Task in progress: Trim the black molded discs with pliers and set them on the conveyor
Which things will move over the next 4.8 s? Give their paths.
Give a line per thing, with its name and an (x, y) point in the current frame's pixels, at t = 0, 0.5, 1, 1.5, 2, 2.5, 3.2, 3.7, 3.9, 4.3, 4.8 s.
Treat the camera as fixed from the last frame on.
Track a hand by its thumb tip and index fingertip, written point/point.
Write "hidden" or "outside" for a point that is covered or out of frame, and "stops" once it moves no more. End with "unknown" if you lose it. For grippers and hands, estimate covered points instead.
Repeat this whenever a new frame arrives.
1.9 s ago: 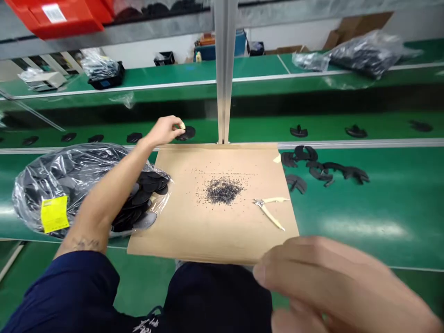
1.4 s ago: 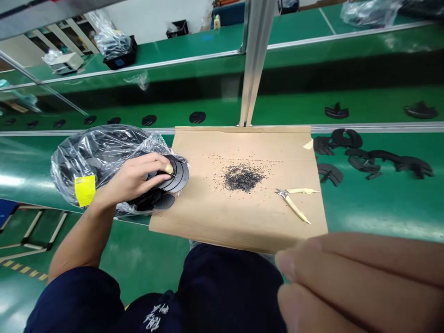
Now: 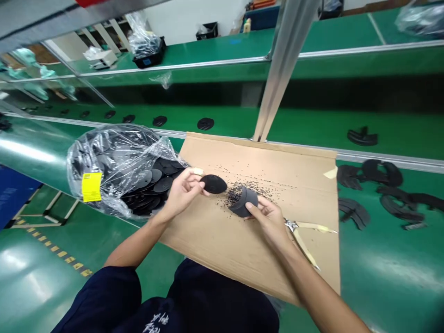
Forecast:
black molded disc: (213, 184) (242, 201) (242, 201) (244, 205) (240, 207) (237, 213) (236, 213) (237, 213) (231, 205) (229, 207) (231, 203)
yellow-handled cutting pliers: (300, 233) (300, 233) (300, 233) (300, 233) (300, 233) (300, 233) (300, 233) (300, 233) (300, 233) (300, 231) (264, 206)
left hand: (204, 181)/(201, 177) (235, 195)/(231, 191) (234, 198)/(237, 188) (237, 201)/(241, 190) (242, 212)/(244, 202) (239, 217)/(243, 204) (238, 217)/(241, 207) (240, 216)/(244, 204) (238, 211)/(241, 198) stops
right hand: (245, 202)/(242, 196) (245, 206)/(248, 206) (243, 204)/(248, 207) (244, 203)/(249, 208) (241, 210)/(243, 210) (240, 214)/(238, 215) (238, 217)/(237, 217) (238, 214)/(236, 210) (248, 221)/(246, 200) (293, 241)/(297, 218) (264, 209)/(257, 201)

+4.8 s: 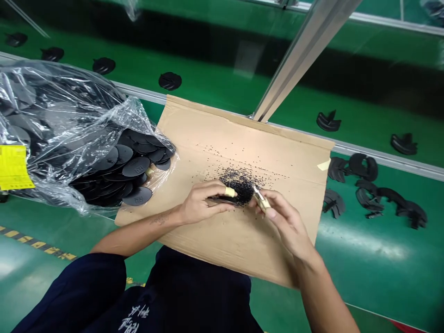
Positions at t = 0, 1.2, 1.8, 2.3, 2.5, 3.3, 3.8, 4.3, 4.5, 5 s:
black molded disc: (225, 197) (227, 200) (234, 190) (242, 195) (239, 198) (238, 205) (239, 206) (239, 202) (238, 204) (238, 192)
yellow-handled cutting pliers: (263, 201) (256, 206) (265, 204) (266, 219) (267, 226) (263, 207) (259, 205) (264, 207) (264, 207) (272, 213)
left hand: (235, 207)/(237, 194) (235, 208)/(236, 197) (234, 190)/(236, 182) (241, 196)/(238, 187) (236, 196)/(245, 190) (234, 202)/(242, 198) (232, 203)/(246, 200) (235, 207)/(247, 197) (235, 207)/(247, 198) (238, 197)/(238, 188)
right hand: (264, 206)/(255, 194) (249, 211)/(247, 196) (256, 201)/(258, 190) (251, 218)/(251, 202) (253, 224)/(253, 206) (254, 212)/(255, 194) (256, 212)/(251, 196) (254, 212)/(250, 199) (253, 212)/(249, 199) (260, 215)/(256, 201)

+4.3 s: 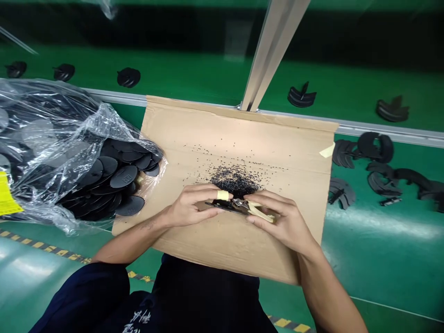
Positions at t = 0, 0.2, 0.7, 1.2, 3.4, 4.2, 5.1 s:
black molded disc: (228, 204) (227, 206) (227, 196) (226, 206) (166, 81) stops
yellow-handled cutting pliers: (253, 209) (253, 209) (256, 210) (265, 227) (296, 229) stops
black molded disc: hidden hidden hidden hidden (134, 155) (231, 188) (244, 192)
black crescent-shaped plastic piece: (301, 97) (301, 97) (301, 97) (301, 97) (318, 58) (281, 218) (257, 205)
left hand: (224, 209)/(235, 197) (225, 209)/(237, 198) (226, 198)/(229, 187) (223, 197)/(224, 186) (154, 157)/(159, 158) (224, 183)/(228, 165) (232, 187)/(240, 174)
right hand: (246, 213)/(242, 199) (245, 213)/(241, 198) (252, 217)/(246, 201) (262, 244)/(257, 222) (318, 49)/(319, 54) (290, 168)/(269, 163) (248, 195)/(248, 195)

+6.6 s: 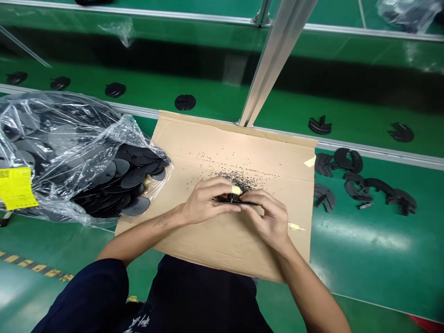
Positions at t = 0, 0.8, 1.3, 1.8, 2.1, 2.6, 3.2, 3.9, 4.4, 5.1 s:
yellow-handled cutting pliers: (290, 228) (290, 228) (290, 228) (290, 228) (290, 228) (273, 232) (251, 202) (247, 207) (248, 201) (244, 212)
black molded disc: (233, 200) (234, 207) (233, 210) (229, 209) (228, 207) (217, 192) (219, 195) (221, 198) (222, 196) (229, 191)
left hand: (240, 208)/(240, 192) (236, 209)/(243, 201) (239, 220)/(245, 202) (239, 213)/(238, 203) (239, 212)/(240, 202) (225, 189)/(227, 184) (228, 200)/(230, 190) (230, 205)/(233, 195) (229, 202)/(234, 189) (228, 194)/(222, 183)
right hand: (240, 203)/(238, 201) (237, 206)/(237, 209) (236, 209)/(237, 211) (241, 209)/(238, 209) (238, 205)/(235, 204) (271, 238)/(279, 218) (246, 204)/(242, 189) (242, 209)/(242, 192) (243, 201)/(246, 188) (240, 213)/(238, 199)

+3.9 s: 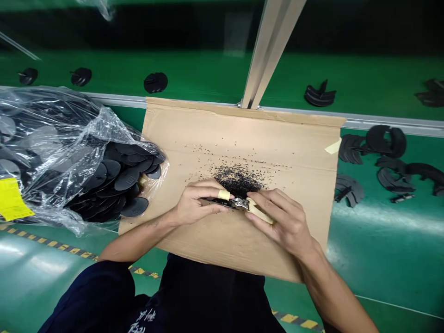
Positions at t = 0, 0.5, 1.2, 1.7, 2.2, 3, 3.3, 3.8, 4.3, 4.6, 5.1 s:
yellow-handled cutting pliers: (253, 208) (253, 202) (249, 218) (263, 206) (256, 210) (259, 204) (257, 200) (285, 242) (314, 231) (290, 201) (294, 215)
black molded disc: (221, 201) (221, 199) (230, 197) (228, 200) (231, 209) (230, 212) (225, 200) (208, 188) (204, 192) (207, 196) (200, 169)
left hand: (231, 209)/(234, 197) (230, 204)/(236, 189) (228, 196)/(221, 183) (229, 203)/(233, 193) (229, 206)/(232, 202) (228, 210)/(241, 200) (225, 201)/(236, 186) (214, 184)/(213, 174) (212, 188)/(211, 178) (215, 190)/(215, 179) (196, 152)/(215, 150)
right hand: (247, 211)/(245, 193) (247, 201)/(250, 186) (243, 217)/(240, 201) (256, 209)/(255, 191) (249, 213)/(249, 194) (255, 206)/(256, 187) (254, 200)/(256, 186) (276, 247)/(262, 228) (315, 238)/(285, 227) (292, 196)/(266, 200) (285, 220)/(289, 201)

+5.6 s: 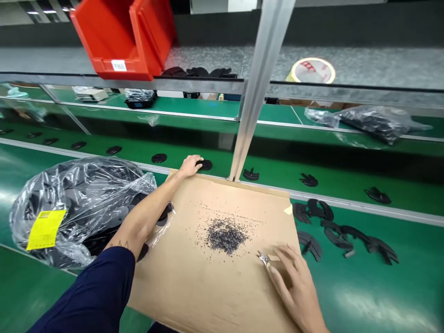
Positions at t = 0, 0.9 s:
black molded disc: (203, 165) (182, 161)
left hand: (204, 163)/(206, 161) (138, 215)/(143, 215)
right hand: (272, 266)/(270, 246) (240, 169)/(243, 168)

